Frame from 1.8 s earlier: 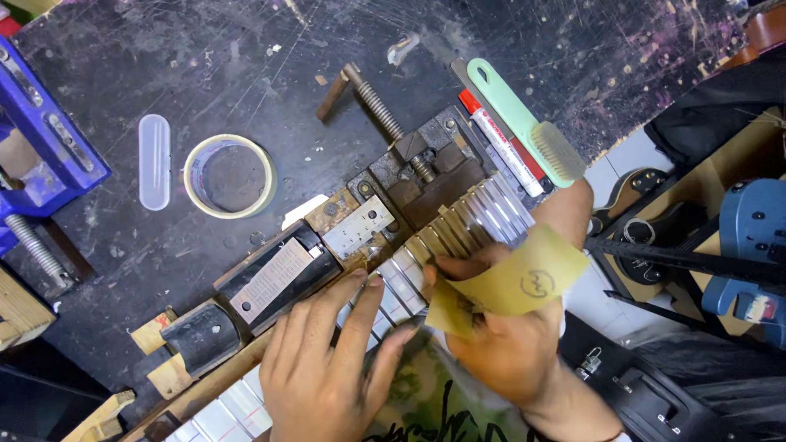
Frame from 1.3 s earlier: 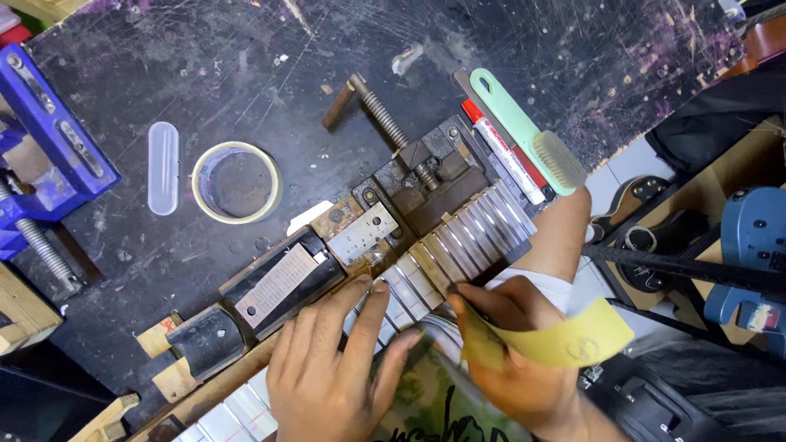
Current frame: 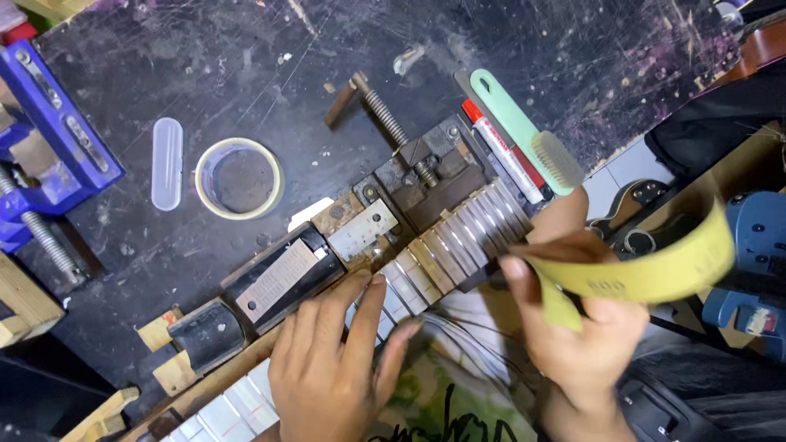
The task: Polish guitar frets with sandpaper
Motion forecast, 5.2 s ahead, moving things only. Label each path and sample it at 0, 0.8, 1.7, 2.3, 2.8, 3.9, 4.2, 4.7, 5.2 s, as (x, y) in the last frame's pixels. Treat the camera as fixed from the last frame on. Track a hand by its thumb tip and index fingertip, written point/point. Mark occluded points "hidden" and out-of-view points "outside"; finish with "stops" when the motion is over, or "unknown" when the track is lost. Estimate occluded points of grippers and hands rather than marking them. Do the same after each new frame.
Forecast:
yellow-backed sandpaper strip: (626, 280) (503, 297) (445, 228) (541, 356) (563, 343) (508, 326) (498, 296) (511, 312) (518, 347)
right hand: (502, 261)/(511, 256) (449, 296)/(438, 270) (427, 277)/(433, 264) (447, 321)/(444, 280) (485, 316)/(491, 310) (445, 300)/(453, 278) (439, 295)/(433, 272) (445, 292)/(445, 267) (448, 310)/(453, 281)

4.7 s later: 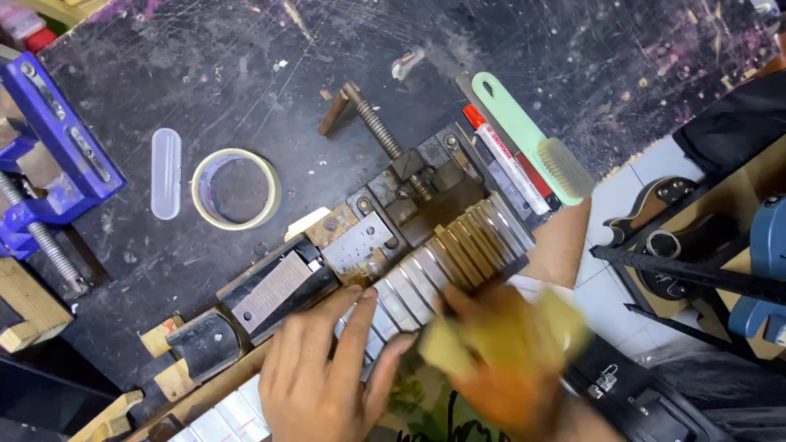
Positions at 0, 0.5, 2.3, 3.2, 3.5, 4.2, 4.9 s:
yellow-backed sandpaper strip: (506, 334) (513, 370) (566, 360) (550, 441) outside (571, 357) (520, 324)
left hand: (409, 334)/(371, 296) (408, 339)/(374, 297) (405, 345)/(370, 305) outside outside (380, 396)/(361, 370) (391, 347)/(360, 304)
right hand: (438, 310)/(438, 285) (442, 328)/(447, 298) (497, 324)/(474, 323) outside outside (457, 328)/(464, 321) (430, 300)/(437, 288)

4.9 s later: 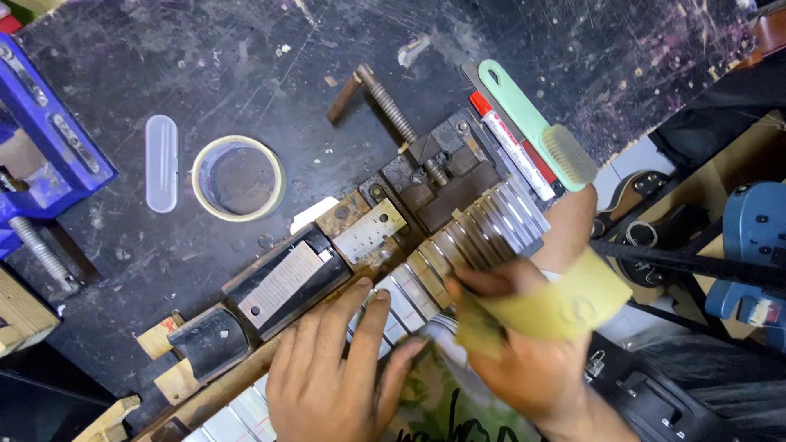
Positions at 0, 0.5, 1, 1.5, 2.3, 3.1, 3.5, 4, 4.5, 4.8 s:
yellow-backed sandpaper strip: (547, 309) (546, 309) (631, 288) (686, 324) (681, 335) (676, 336) (674, 342) (687, 344) (684, 337) (657, 369)
left hand: (422, 337)/(385, 295) (423, 340)/(386, 296) (422, 338)/(385, 294) (401, 333)/(379, 273) (431, 293)/(401, 247) (429, 285)/(423, 253) (426, 284)/(421, 275) (431, 289)/(402, 284) (435, 302)/(420, 277) (434, 346)/(402, 294)
right hand: (453, 289)/(459, 277) (457, 299)/(461, 277) (484, 271)/(499, 266) (572, 280)/(586, 289) (565, 292)/(577, 297) (556, 295)/(567, 296) (556, 301)/(568, 299) (560, 305)/(571, 304) (552, 307)/(558, 303) (509, 340)/(522, 329)

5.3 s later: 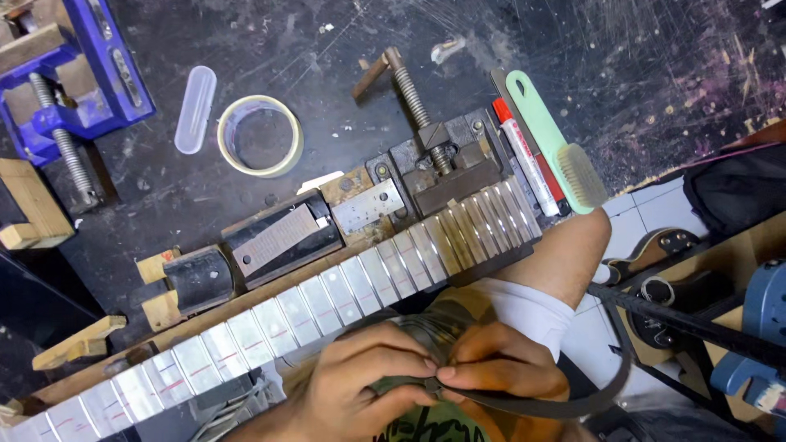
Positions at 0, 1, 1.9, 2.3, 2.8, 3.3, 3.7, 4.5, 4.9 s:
yellow-backed sandpaper strip: (547, 408) (536, 398) (560, 315) (561, 330) (530, 316) (510, 321) (537, 320) (549, 313) (524, 332)
left hand: (433, 397)/(433, 369) (426, 382)/(431, 362) (465, 399)/(476, 386) (465, 406)/(459, 405) (439, 420)/(452, 408) (444, 392)/(455, 382) (451, 388)/(460, 387) (460, 381)/(471, 374) (446, 376)/(458, 365)
right hand: (444, 387)/(443, 371) (581, 387)/(532, 360) (493, 397)/(475, 339) (493, 398)/(468, 348) (492, 400)/(475, 370) (485, 397)/(489, 386) (481, 408)/(478, 378) (477, 373)/(467, 336) (481, 373)/(484, 364)

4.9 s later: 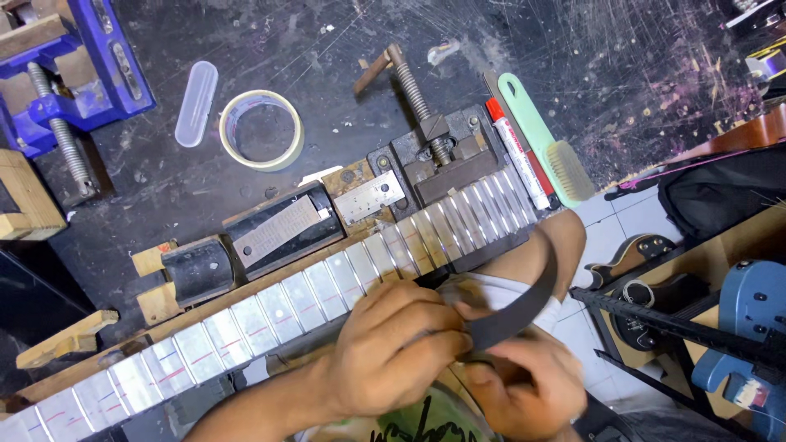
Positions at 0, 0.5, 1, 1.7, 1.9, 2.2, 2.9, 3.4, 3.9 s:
yellow-backed sandpaper strip: (522, 309) (538, 328) (549, 318) (573, 362) (556, 387) (571, 420) (508, 405) (499, 419) (489, 407)
left hand: (452, 347)/(462, 339) (445, 364)/(465, 345) (445, 374)/(464, 359) (447, 372)/(463, 360) (436, 366)/(448, 358) (454, 385)/(465, 376) (462, 394)/(464, 383) (448, 395)/(455, 393) (440, 373)/(449, 366)
right hand: (481, 354)/(483, 346) (489, 394)/(481, 355) (468, 402)/(469, 374) (511, 404)/(492, 387) (510, 367)/(478, 348) (492, 384)/(472, 350) (469, 372)/(486, 365) (492, 393)/(474, 374) (444, 350)/(444, 356)

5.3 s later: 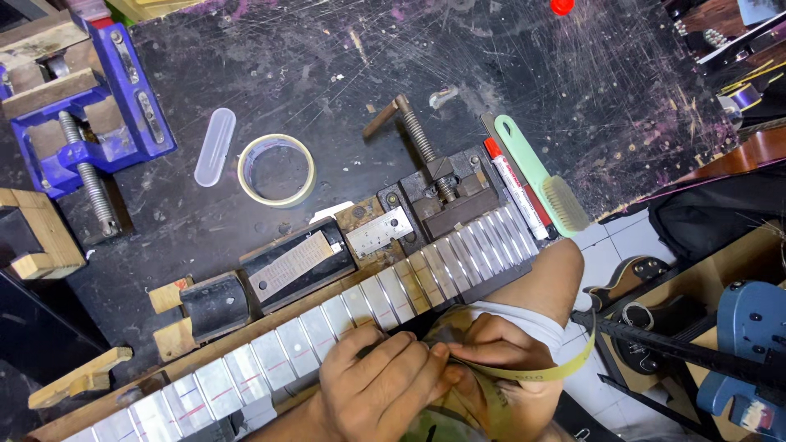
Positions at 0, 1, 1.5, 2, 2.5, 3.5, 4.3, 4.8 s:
yellow-backed sandpaper strip: (534, 373) (538, 403) (531, 383) (562, 370) (561, 391) (566, 401) (572, 417) (572, 407)
left hand: (452, 369)/(438, 355) (456, 370)/(436, 354) (445, 356)/(434, 321) (454, 343)/(442, 314) (412, 329)/(387, 265) (411, 332)/(399, 261) (406, 332)/(398, 259) (402, 331)/(397, 259)
right hand: (451, 362)/(455, 350) (463, 349)/(457, 353) (450, 324)/(438, 327) (458, 307)/(456, 309) (468, 328)/(480, 316) (465, 338)/(471, 330) (468, 344)/(480, 337) (467, 335)/(475, 333)

